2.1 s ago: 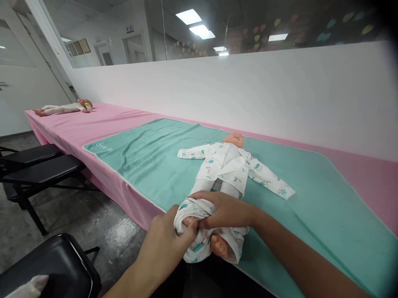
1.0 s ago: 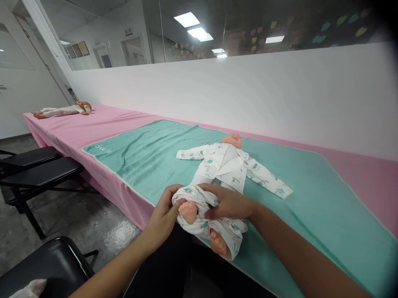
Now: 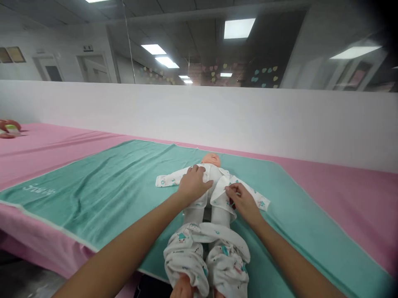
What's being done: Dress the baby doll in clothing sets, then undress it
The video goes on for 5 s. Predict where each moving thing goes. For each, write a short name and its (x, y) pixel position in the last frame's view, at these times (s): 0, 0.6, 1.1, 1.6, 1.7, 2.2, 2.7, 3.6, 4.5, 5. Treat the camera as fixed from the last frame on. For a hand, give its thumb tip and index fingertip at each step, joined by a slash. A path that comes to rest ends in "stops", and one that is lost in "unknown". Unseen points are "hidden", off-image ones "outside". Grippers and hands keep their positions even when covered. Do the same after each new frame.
left hand: (210, 181)/(205, 173) (189, 174)/(189, 168) (169, 172)/(173, 164) (185, 176)/(194, 169) (188, 177)/(198, 172) (179, 175)/(183, 169) (165, 186)/(173, 175) (185, 203)/(187, 205) (185, 203)/(174, 212) (194, 223)/(196, 222)
right hand: (229, 188)/(230, 191) (227, 174)/(231, 181) (255, 184)/(257, 186) (228, 180)/(225, 175) (227, 181)/(224, 176) (228, 183)/(225, 176) (230, 197)/(228, 183) (232, 218)/(231, 215) (234, 220)/(237, 224) (234, 243)/(229, 240)

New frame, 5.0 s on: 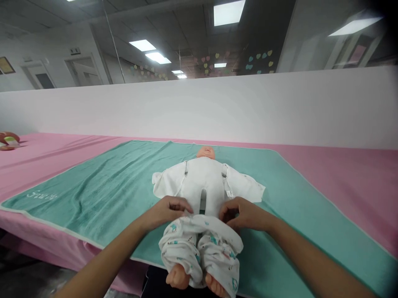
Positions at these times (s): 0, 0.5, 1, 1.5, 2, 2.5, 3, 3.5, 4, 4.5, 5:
white patterned baby pants: (201, 245) (204, 249) (199, 238) (199, 217) (202, 217) (203, 206) (203, 210) (202, 210) (201, 213) (198, 208) (197, 214)
left hand: (187, 213)/(190, 213) (200, 245)/(205, 238) (194, 196)/(195, 181) (194, 171)/(196, 172) (193, 170)/(195, 160) (195, 160)/(195, 160) (194, 164)/(196, 166) (202, 163)/(200, 165) (188, 174)/(190, 175) (198, 160)/(194, 163) (201, 171)/(203, 172)
right hand: (225, 228)/(221, 226) (226, 215)/(229, 215) (223, 205)/(218, 179) (222, 182)/(212, 180) (219, 178)/(213, 164) (218, 165)/(214, 164) (221, 170)/(220, 172) (226, 172)/(225, 175) (222, 172)/(218, 173) (207, 169)/(206, 168) (217, 154)/(216, 161)

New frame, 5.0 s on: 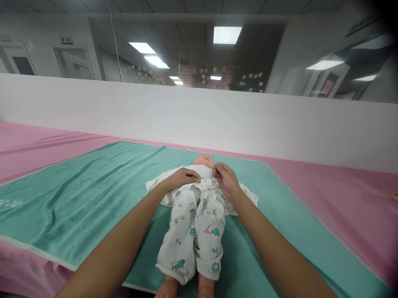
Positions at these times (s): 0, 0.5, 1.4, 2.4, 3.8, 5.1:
white patterned baby pants: (195, 227) (195, 229) (195, 228) (195, 222) (192, 218) (198, 219)
left hand: (201, 181)/(202, 182) (201, 185)/(200, 184) (196, 183)/(192, 181) (189, 180)/(186, 179) (185, 190)/(187, 192) (196, 182)/(199, 180)
right hand: (218, 165)/(216, 171) (202, 185)/(207, 188) (201, 179)/(203, 184) (214, 182)/(215, 183) (213, 191)/(219, 194) (216, 193)/(212, 183)

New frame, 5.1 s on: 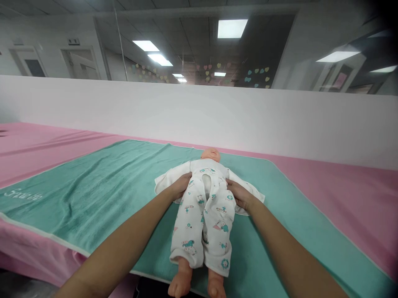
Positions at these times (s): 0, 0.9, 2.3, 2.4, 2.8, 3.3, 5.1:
white patterned baby pants: (204, 215) (204, 214) (207, 211) (208, 210) (207, 210) (206, 209) (205, 199)
left hand: (201, 180)/(204, 178) (193, 172)/(193, 163) (193, 165)/(192, 167) (193, 164)/(192, 166) (194, 167)/(195, 165) (196, 171)/(201, 161) unknown
right hand: (221, 190)/(217, 180) (225, 181)/(224, 183) (225, 171)/(226, 175) (227, 170)/(227, 174) (225, 171)/(227, 173) (225, 176)/(222, 172) (221, 179)/(217, 175)

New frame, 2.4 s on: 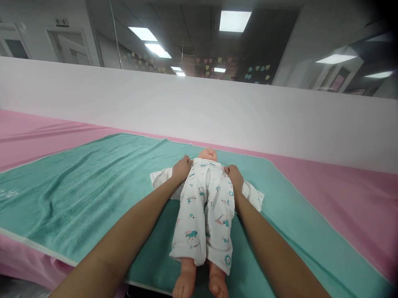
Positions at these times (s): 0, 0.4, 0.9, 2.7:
white patterned baby pants: (205, 209) (205, 209) (204, 208) (203, 199)
left hand: (191, 161)/(190, 163) (192, 164)/(193, 162) (194, 169)/(199, 158) unknown
right hand: (226, 168)/(226, 172) (224, 169)/(226, 172) (225, 174)/(222, 171) (221, 178)/(217, 173)

